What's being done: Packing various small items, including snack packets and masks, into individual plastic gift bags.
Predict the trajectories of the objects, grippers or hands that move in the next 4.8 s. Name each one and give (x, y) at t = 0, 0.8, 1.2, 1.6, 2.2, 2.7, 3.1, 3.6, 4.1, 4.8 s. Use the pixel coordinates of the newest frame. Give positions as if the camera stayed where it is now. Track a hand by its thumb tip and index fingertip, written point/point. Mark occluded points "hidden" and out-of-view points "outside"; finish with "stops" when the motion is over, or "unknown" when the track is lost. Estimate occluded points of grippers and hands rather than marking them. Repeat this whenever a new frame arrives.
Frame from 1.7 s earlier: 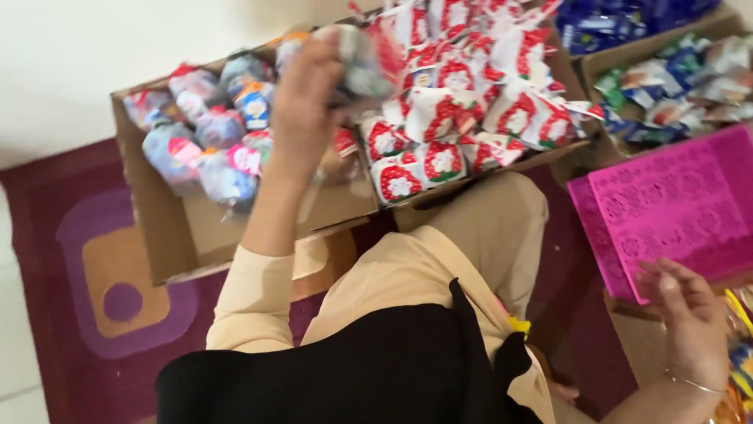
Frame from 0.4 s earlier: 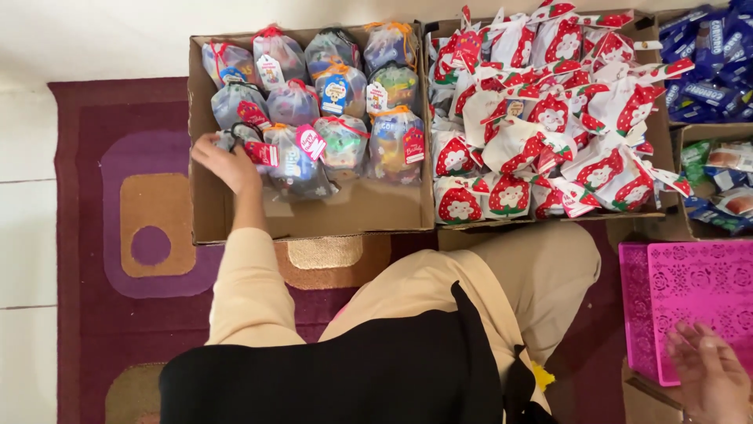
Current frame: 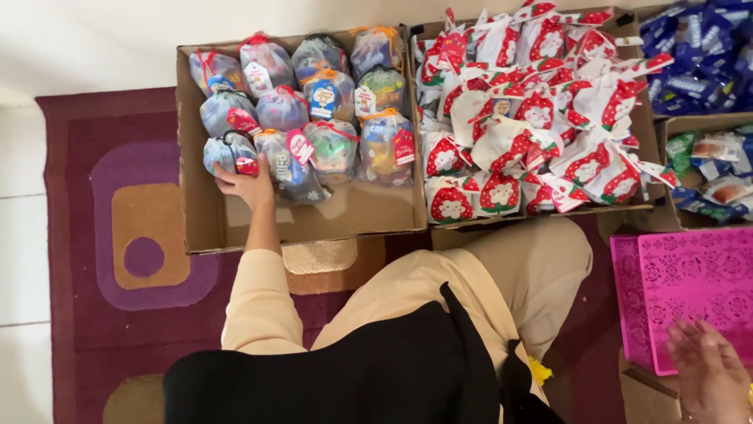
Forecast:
filled gift bag with black drawstring and red tag: (231, 157) (277, 166) hidden hidden hidden hidden hidden hidden hidden hidden
left hand: (262, 154)/(212, 164) (447, 79)/(431, 43) (596, 250)/(620, 245) (573, 267)/(573, 261) (562, 259)/(565, 263) outside outside outside outside outside
right hand: (710, 336)/(699, 324) (703, 408)/(704, 398) outside outside outside outside outside outside outside outside/(584, 416)

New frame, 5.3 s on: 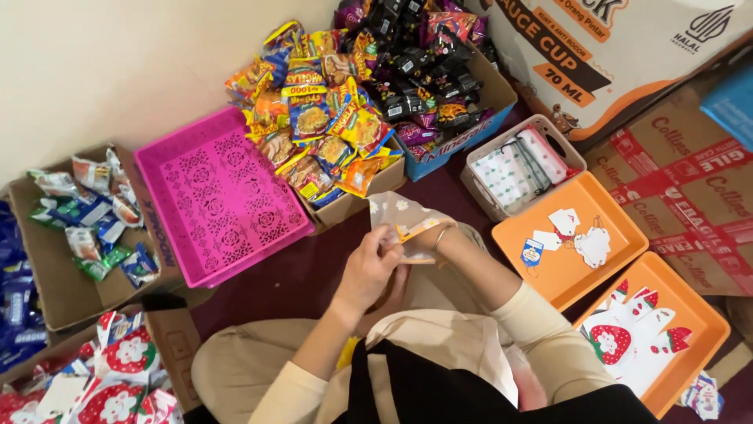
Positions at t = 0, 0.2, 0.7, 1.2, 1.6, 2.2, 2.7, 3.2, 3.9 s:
daisy-print bag with orange drawstring: (405, 224) (406, 206) (377, 204) (377, 201) (386, 196) (421, 177) (458, 133) (438, 145) (444, 145)
purple and black snack packet: hidden hidden hidden (392, 94) (457, 123) (481, 119) (508, 79) (457, 135) (453, 142)
left hand: (392, 254)/(394, 246) (393, 219)/(384, 196) (347, 198)/(357, 177) (345, 212)/(349, 180) (357, 201)/(361, 172) (399, 181)/(403, 152) (438, 124)/(443, 100) (413, 136)/(420, 112) (409, 140)/(416, 125)
right hand: (402, 259)/(386, 251) (412, 240)/(393, 234) (412, 133)/(416, 108) (398, 100)/(395, 85) (465, 135)/(472, 117) (484, 149)/(507, 98) (503, 105)/(543, 102) (472, 152)/(481, 131) (477, 156)/(481, 138)

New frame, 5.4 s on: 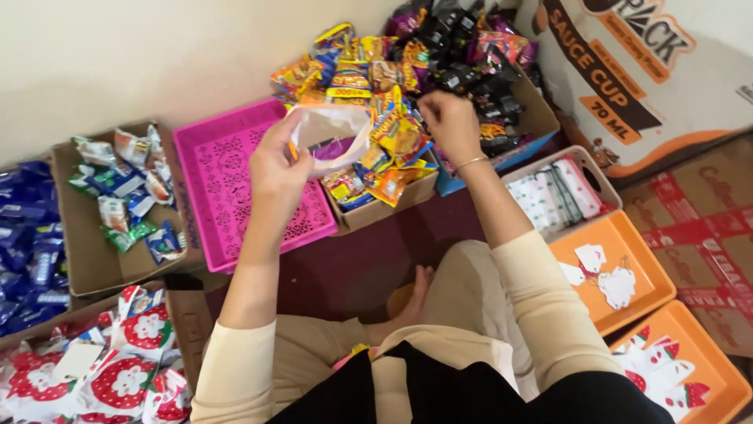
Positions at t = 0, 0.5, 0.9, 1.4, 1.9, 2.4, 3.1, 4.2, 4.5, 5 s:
daisy-print bag with orange drawstring: (331, 137) (313, 169) (330, 177) (354, 187) (329, 191) (285, 196) (289, 203) (6, 237) (30, 228) (46, 232)
purple and black snack packet: (332, 150) (311, 180) (328, 189) (319, 193) (310, 197) (265, 202) (270, 206) hidden hidden hidden
yellow Migelas noodle packet: (404, 137) (386, 122) (399, 114) (385, 205) (384, 186) (323, 192) (302, 199) (16, 242) (36, 232) (52, 236)
left hand: (307, 158)/(302, 114) (294, 190)/(289, 146) (310, 197)/(306, 152) (347, 219)/(347, 174) (363, 231)/(369, 182) (354, 233)/(368, 186) (332, 253)/(342, 199) (6, 260)/outside (33, 250)/outside (51, 250)/outside
right hand: (421, 108)/(419, 103) (389, 147)/(393, 93) (398, 128)/(417, 94) (400, 187)/(398, 166) (377, 206)/(399, 178) (349, 219)/(344, 183) (336, 204)/(343, 192) (193, 224)/(198, 225) (194, 240)/(184, 240) (155, 208)/(153, 171)

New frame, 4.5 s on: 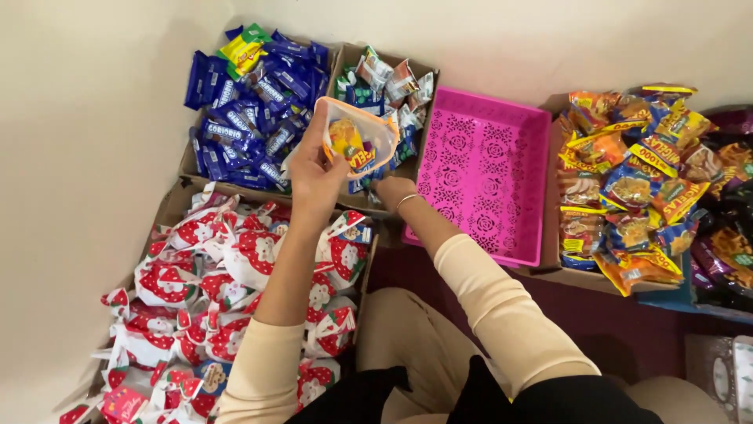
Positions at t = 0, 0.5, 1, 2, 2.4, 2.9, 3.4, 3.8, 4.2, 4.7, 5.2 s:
daisy-print bag with orange drawstring: (356, 140) (369, 152) (433, 183) (517, 236) (501, 278) (457, 237) (210, 117) (187, 119) (185, 117) (201, 120) (285, 136)
yellow Migelas noodle packet: (349, 143) (362, 156) (444, 191) hidden hidden hidden hidden hidden hidden hidden hidden
white and brown Aji-San snack packet: hidden (416, 158) (497, 168) (504, 236) (499, 260) (445, 234) (208, 120) (186, 122) (184, 119) (201, 123) (280, 138)
blue Goriorio cookie packet: hidden hidden hidden hidden hidden hidden hidden hidden hidden (258, 154) (364, 85)
left hand: (339, 157)/(319, 102) (357, 168)/(339, 113) (434, 201)/(430, 139) (493, 260)/(521, 211) (495, 259)/(520, 234) (436, 225)/(446, 190) (188, 147)/(153, 90) (166, 147)/(133, 98) (162, 145)/(131, 96) (180, 147)/(153, 98) (266, 159)/(253, 104)
right hand: (385, 197)/(373, 190) (414, 167)/(434, 133) (495, 193)/(528, 168) (522, 264)/(506, 255) (521, 285)/(513, 287) (484, 264)/(456, 250) (336, 143)/(316, 139) (249, 169)/(237, 151) (257, 166)/(251, 150) (258, 161)/(251, 150) (371, 105)/(390, 72)

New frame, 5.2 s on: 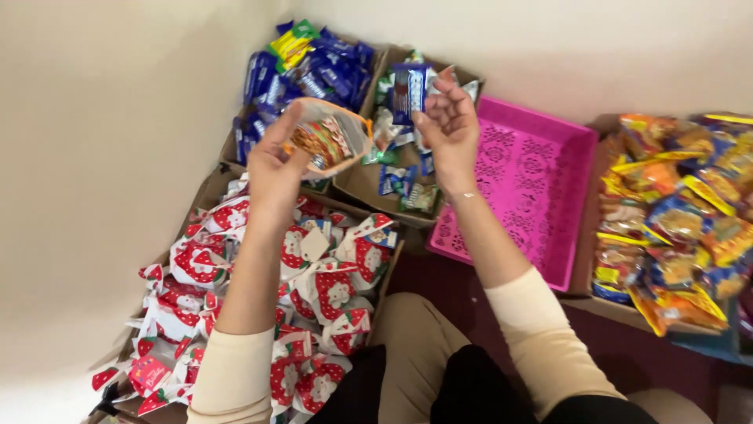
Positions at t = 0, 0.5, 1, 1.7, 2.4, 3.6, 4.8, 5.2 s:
daisy-print bag with orange drawstring: (326, 139) (543, 217) (716, 340) outside outside outside outside outside
white and brown Aji-San snack packet: (321, 141) (527, 208) (693, 357) outside outside hidden hidden hidden
blue Goriorio cookie packet: (409, 94) (549, 226) (698, 325) outside outside outside hidden hidden
left hand: (305, 160)/(299, 105) (502, 230)/(542, 175) (689, 355)/outside outside outside outside outside outside
right hand: (414, 114)/(437, 83) (566, 230)/(567, 226) (730, 357)/outside outside outside outside outside outside

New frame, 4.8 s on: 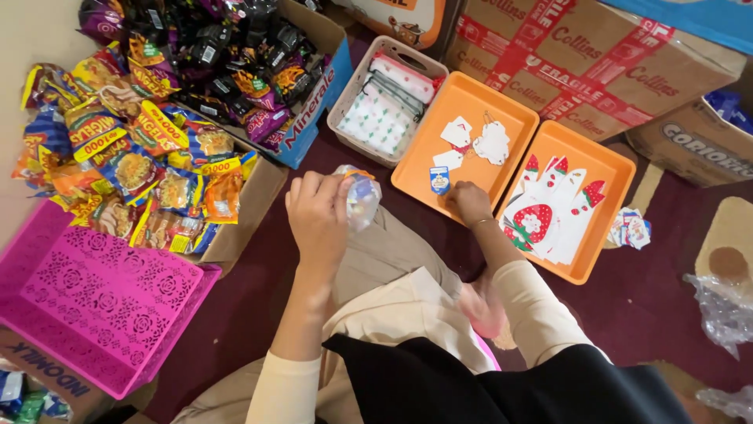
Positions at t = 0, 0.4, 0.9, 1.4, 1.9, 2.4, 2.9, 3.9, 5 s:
daisy-print bag with orange drawstring: (358, 198) (353, 209) (346, 209) (354, 217) (360, 218) (361, 232) (333, 211) (303, 257) (287, 275)
blue and white gift tag: (439, 180) (446, 170) (425, 170) (409, 196) (390, 225) (367, 260) (357, 222) hidden (268, 331)
left hand: (351, 180)/(345, 185) (339, 185)/(335, 193) (340, 183)/(338, 178) (356, 192)/(353, 191) (363, 197)/(360, 187) (369, 206)/(362, 206) (311, 178)/(328, 180) (260, 188)/(254, 162) (266, 255)/(277, 238)
right hand: (445, 204)/(450, 201) (444, 172)/(450, 171) (435, 164)/(435, 146) (363, 189)/(357, 177) (389, 186)/(380, 182) (365, 181)/(368, 170) (362, 223)/(383, 200) (302, 219)/(310, 211) (283, 245)/(279, 246)

